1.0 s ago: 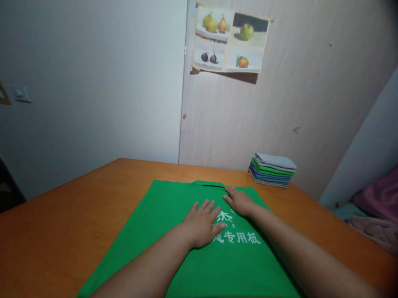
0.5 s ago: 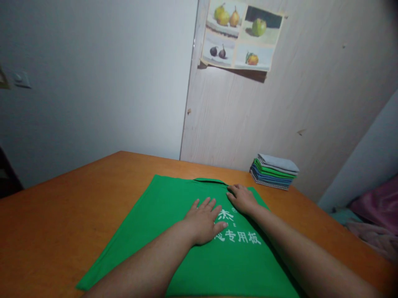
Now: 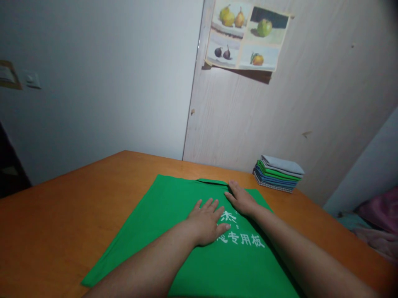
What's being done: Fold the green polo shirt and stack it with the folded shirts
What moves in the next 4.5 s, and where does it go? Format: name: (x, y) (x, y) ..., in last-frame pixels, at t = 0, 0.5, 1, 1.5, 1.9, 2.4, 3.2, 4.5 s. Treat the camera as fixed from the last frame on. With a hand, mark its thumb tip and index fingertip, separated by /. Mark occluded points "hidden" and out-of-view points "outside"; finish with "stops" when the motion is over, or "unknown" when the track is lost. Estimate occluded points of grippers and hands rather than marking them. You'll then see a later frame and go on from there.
left hand: (232, 226)/(225, 209) (218, 208)/(217, 207) (210, 206)/(202, 194) (210, 205)/(201, 193) (210, 204)/(198, 191) unknown
right hand: (226, 193)/(228, 184) (216, 193)/(217, 186) (208, 192)/(211, 185) (232, 203)/(238, 195) (245, 212)/(251, 202) (245, 212)/(250, 202) unknown

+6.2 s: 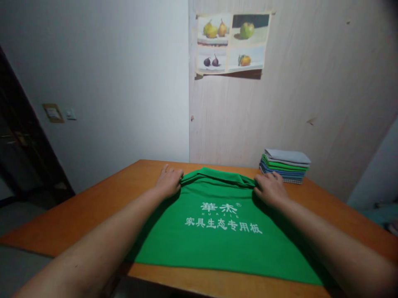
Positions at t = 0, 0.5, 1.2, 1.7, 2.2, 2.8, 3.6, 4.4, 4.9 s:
green polo shirt: (221, 219) (222, 232) (222, 239) (221, 239) (220, 240) (218, 248) stops
left hand: (178, 184)/(181, 180) (162, 221)/(164, 222) (150, 241)/(153, 244) (148, 244)/(151, 245) (145, 250)/(136, 250) (228, 228)/(226, 210) (229, 233)/(223, 210) (198, 218)/(182, 203) (174, 218)/(173, 207)
right hand: (256, 187)/(256, 186) (286, 237)/(281, 232) (304, 262)/(295, 253) (307, 262)/(296, 253) (340, 278)/(335, 278) (223, 214)/(226, 204) (255, 215)/(270, 205) (262, 219)/(272, 209) (264, 219)/(273, 209)

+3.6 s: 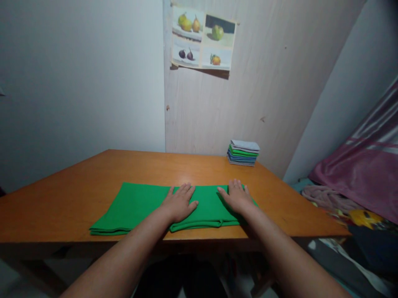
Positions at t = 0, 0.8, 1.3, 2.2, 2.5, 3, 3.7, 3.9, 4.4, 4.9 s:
green polo shirt: (183, 207) (183, 207) (183, 207) (183, 207) (183, 207) (183, 207) (183, 207) (183, 207) (183, 207) (193, 209)
left hand: (198, 202)/(194, 188) (172, 194)/(158, 186) (151, 197)/(149, 190) (143, 204)/(137, 191) (140, 210)/(132, 195) (195, 202)/(192, 189) (193, 206)/(191, 192) (192, 207)/(191, 192) (189, 205)/(189, 193) (123, 200)/(114, 200)
right hand: (218, 188)/(230, 181) (225, 192)/(233, 186) (226, 193)/(234, 186) unknown

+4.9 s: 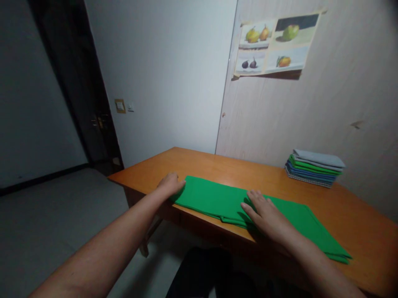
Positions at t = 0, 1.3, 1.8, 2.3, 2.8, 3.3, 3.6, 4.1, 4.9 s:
green polo shirt: (243, 207) (257, 211) (249, 209) (244, 206) (260, 212) (260, 211) (262, 212) (261, 210) (259, 205)
left hand: (186, 182)/(181, 181) (206, 174)/(205, 171) (191, 178)/(192, 177) (203, 175)/(203, 173) (232, 190)/(231, 187) (224, 176)/(224, 176) (219, 178)/(223, 179) (231, 190)/(231, 185) (241, 198)/(239, 190)
right hand: (242, 206)/(246, 194) (212, 209)/(218, 196) (215, 171)/(216, 169) unknown

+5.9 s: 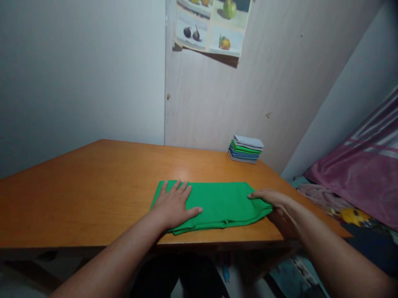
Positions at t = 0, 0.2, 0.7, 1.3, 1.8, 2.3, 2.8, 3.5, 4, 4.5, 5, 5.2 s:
green polo shirt: (210, 204) (208, 204) (192, 205) (191, 206) (193, 205) (193, 205) (193, 203) (168, 194) (168, 197) (185, 197) (194, 198) (194, 195)
right hand: (249, 196)/(253, 200) (247, 190)/(245, 189) (208, 200)/(208, 197) (202, 190)/(200, 190) (194, 200)/(196, 185) (226, 189)/(226, 193) (222, 206)/(222, 205) (160, 217)/(156, 215) (149, 234)/(145, 228) (187, 210)/(193, 198) (202, 207)/(201, 201) (201, 208)/(199, 198)

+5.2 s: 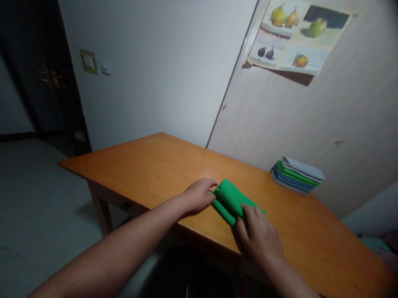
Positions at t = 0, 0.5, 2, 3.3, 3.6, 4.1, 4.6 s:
green polo shirt: (236, 203) (234, 203) (242, 216) (245, 209) (245, 210) (243, 210) (253, 211)
left hand: (214, 195)/(218, 189) (219, 178)/(218, 183) (228, 207)/(228, 201) (234, 210)/(233, 207) (234, 209)/(233, 200) (232, 202)/(229, 200) (249, 204)/(246, 197)
right hand: (242, 219)/(241, 208) (235, 224)/(229, 206) unknown

